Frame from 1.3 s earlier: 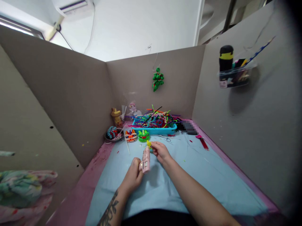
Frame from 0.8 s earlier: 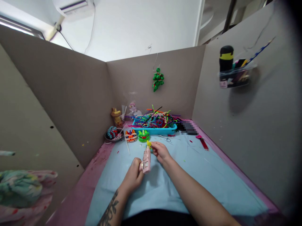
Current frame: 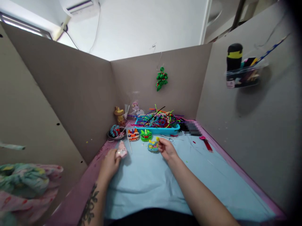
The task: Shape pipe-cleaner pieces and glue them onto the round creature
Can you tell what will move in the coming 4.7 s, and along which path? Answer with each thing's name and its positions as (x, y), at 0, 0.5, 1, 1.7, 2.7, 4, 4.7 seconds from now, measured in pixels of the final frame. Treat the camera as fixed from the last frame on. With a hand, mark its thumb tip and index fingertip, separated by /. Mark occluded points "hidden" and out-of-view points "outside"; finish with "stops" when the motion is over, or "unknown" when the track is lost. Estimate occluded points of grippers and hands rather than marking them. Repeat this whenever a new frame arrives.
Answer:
pink hot glue gun: (121, 151) (109, 152) (105, 156) stops
small yellow pipe-cleaner piece: (158, 139) (164, 136) (159, 138) (157, 140) stops
left hand: (119, 158)/(119, 152) (111, 154)/(109, 147) (155, 153)/(147, 136) (153, 153)/(145, 136) (153, 151)/(146, 137) (153, 149)/(157, 146) (152, 149)/(157, 146)
right hand: (159, 139)/(161, 142) (166, 136)/(168, 138) (160, 137)/(162, 138) (157, 138)/(159, 139) (157, 141)/(158, 142) stops

